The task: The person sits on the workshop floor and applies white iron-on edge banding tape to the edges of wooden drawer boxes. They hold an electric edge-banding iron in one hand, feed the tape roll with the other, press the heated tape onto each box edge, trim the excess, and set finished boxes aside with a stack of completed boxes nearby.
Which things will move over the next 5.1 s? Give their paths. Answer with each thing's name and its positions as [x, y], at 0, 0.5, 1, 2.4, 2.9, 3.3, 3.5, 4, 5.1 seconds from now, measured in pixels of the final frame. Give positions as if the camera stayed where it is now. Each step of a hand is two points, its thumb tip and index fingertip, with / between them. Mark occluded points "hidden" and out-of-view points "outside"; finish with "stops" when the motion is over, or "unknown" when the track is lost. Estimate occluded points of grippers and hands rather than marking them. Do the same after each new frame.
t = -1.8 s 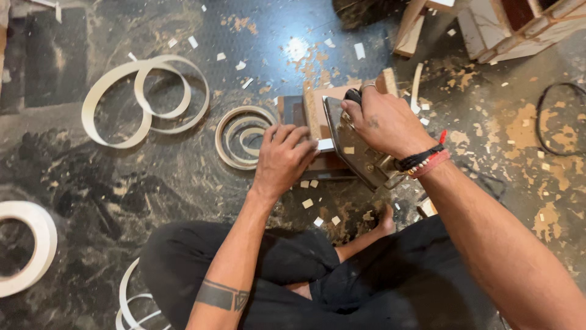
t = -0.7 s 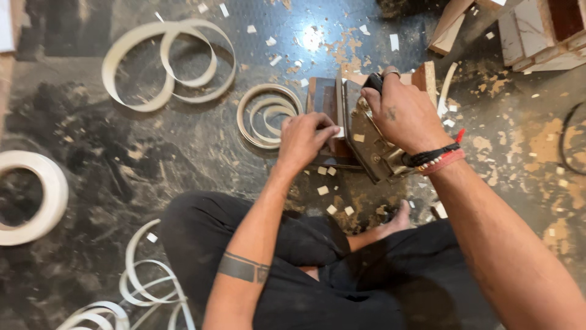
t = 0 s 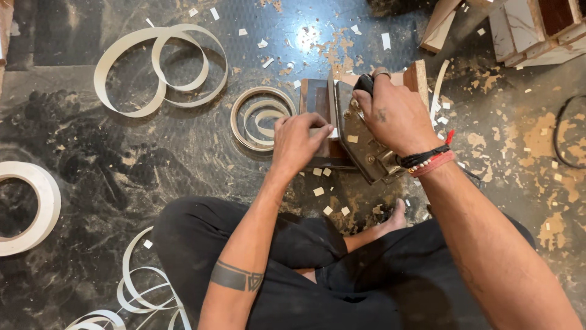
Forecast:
electric iron with black handle: [370, 132] [370, 133] [414, 132] [499, 135] outside [495, 219] [483, 206] [506, 214] [506, 214]
small wooden drawer box: [375, 90] [375, 90] [375, 90] [397, 107] [408, 104] [399, 103] [391, 103] [377, 101] [369, 105]
left hand: [332, 127]/[325, 128] [309, 142]/[305, 139] [311, 131]/[310, 123] [329, 145]/[334, 126] [347, 141]/[354, 120] [338, 136]/[341, 123] [327, 137]/[333, 123] [330, 139]/[335, 124] [423, 125]/[404, 88]
right hand: [358, 91]/[378, 87] [353, 91]/[376, 93] [407, 91]/[431, 93] [494, 103]/[512, 100] outside [480, 205]/[493, 204] [467, 203]/[478, 203] [394, 130]/[397, 125] [416, 93]/[423, 77]

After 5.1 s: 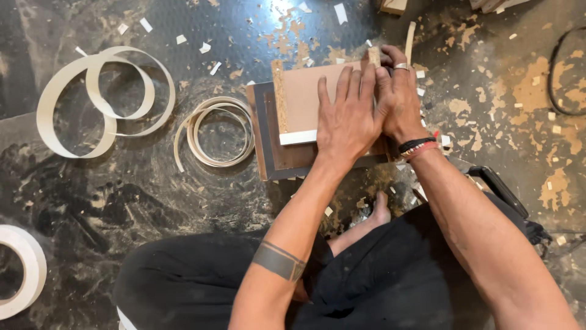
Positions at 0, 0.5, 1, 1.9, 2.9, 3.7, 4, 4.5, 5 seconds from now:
small wooden drawer box: [324, 101] [323, 100] [312, 97] [323, 98] [322, 98] [321, 95] [315, 101] [333, 83] [330, 85]
left hand: [394, 104]/[368, 65] [309, 143]/[299, 106] [300, 141]/[291, 108] [309, 146]/[305, 117] [311, 146]/[307, 125] [308, 150]/[306, 120] [276, 144]/[294, 128] [343, 137]/[346, 113] [189, 105]/[179, 107]
right hand: [381, 69]/[387, 48] [346, 89]/[356, 50] [306, 111]/[310, 64] [389, 115]/[386, 115] [386, 114]/[392, 111] [389, 109]/[384, 99] [378, 118]/[384, 89] [372, 124]/[369, 104] [373, 124]/[368, 109]

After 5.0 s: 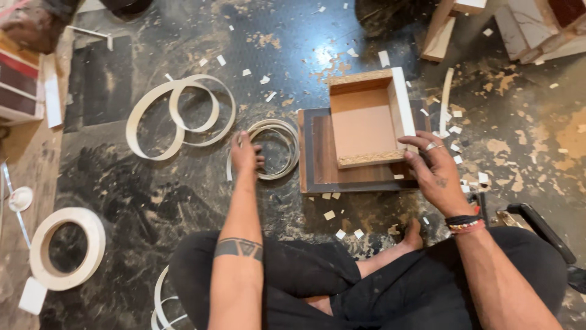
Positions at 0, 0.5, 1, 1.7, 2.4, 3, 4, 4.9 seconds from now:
electric iron with black handle: [533, 229] [533, 229] [533, 229] [533, 229] [521, 219] [511, 169] [392, 157] [378, 159]
small wooden drawer box: [370, 117] [372, 121] [369, 115] [369, 116] [371, 116] [371, 115] [363, 112] [365, 106]
left hand: [244, 125]/[234, 127] [321, 135]/[328, 131] [342, 157]/[355, 147] [357, 166]/[362, 152] [363, 163]/[367, 152] [368, 160]/[372, 147] [352, 165]/[349, 151] [344, 155]/[341, 152]
right hand: [409, 154]/[404, 141] [402, 156]/[408, 133] [401, 158]/[402, 147] [403, 158]/[403, 146] [520, 193]/[524, 209] [509, 130]/[533, 152] [366, 105]/[401, 119] [356, 103]/[389, 121]

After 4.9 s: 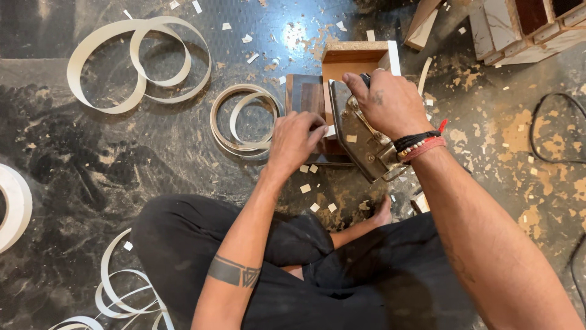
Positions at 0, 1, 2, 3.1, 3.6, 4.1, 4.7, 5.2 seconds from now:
electric iron with black handle: [368, 131] [367, 130] [365, 134] [370, 135] [419, 138] [509, 209] [494, 228] [473, 195]
small wooden drawer box: [359, 81] [359, 81] [359, 81] [359, 81] [359, 89] [357, 90] [358, 92] [356, 95]
left hand: [325, 129]/[322, 126] [308, 143]/[308, 136] [304, 143]/[304, 136] [308, 142]/[309, 135] [340, 138]/[337, 118] [325, 138]/[324, 123] [318, 139]/[321, 126] [319, 127]/[317, 122]
right hand: [347, 75]/[374, 99] [342, 78]/[364, 101] [331, 83]/[356, 109] [342, 84]/[364, 105] [403, 83]/[423, 102] [503, 172]/[515, 187] [488, 195]/[495, 209] [432, 152]/[451, 153]

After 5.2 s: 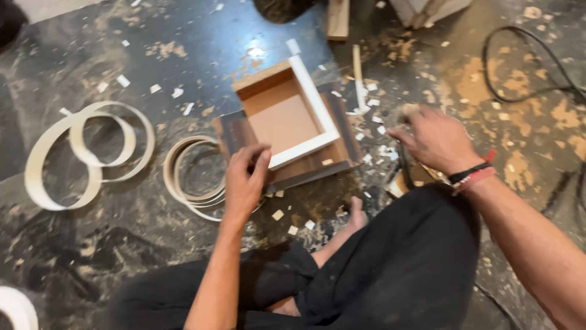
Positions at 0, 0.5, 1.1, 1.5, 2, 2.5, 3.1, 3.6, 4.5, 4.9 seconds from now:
small wooden drawer box: [286, 115] [279, 111] [283, 113] [285, 113] [283, 110] [279, 124] [284, 120] [278, 119] [277, 125] [280, 119]
left hand: [268, 154]/[267, 148] [278, 155]/[279, 146] [339, 166]/[318, 134] [291, 174]/[276, 138] [289, 164]/[276, 147] [291, 172]/[281, 159] [286, 167]/[293, 143] [264, 168]/[268, 151] [242, 205]/[243, 205] [194, 186]/[190, 177]
right hand: [391, 135]/[412, 128] [274, 122]/[279, 97] [314, 81]/[324, 66] [300, 92]/[317, 66] [268, 137]/[271, 102] [325, 113]/[340, 90] [320, 121]/[333, 85] [309, 127]/[327, 79] [314, 158]/[312, 141] [314, 156]/[317, 140]

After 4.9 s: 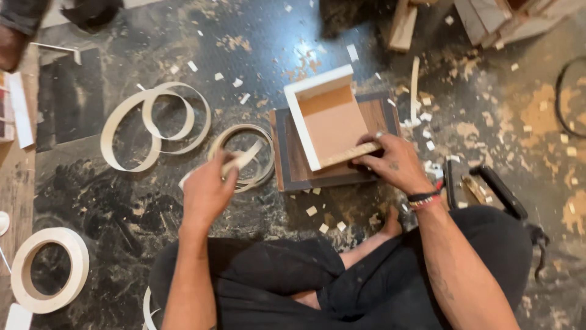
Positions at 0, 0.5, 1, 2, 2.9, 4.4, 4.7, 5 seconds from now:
electric iron with black handle: [489, 191] [489, 191] [489, 191] [488, 189] [390, 139] [327, 155] stops
small wooden drawer box: [330, 119] [326, 112] [327, 113] [327, 114] [327, 112] [324, 97] stops
left hand: [239, 170]/[237, 161] [337, 155]/[337, 142] [334, 162]/[332, 144] [336, 160]/[333, 149] [333, 156]/[338, 149] [313, 149]/[309, 152] [306, 146]/[304, 145] [309, 155]/[310, 146]
right hand: [356, 160]/[361, 145] [353, 155]/[357, 135] [359, 155]/[361, 143] [487, 176]/[495, 181] [392, 102]/[411, 98] [324, 112]/[350, 108] [323, 113]/[349, 108] [322, 118]/[345, 114]

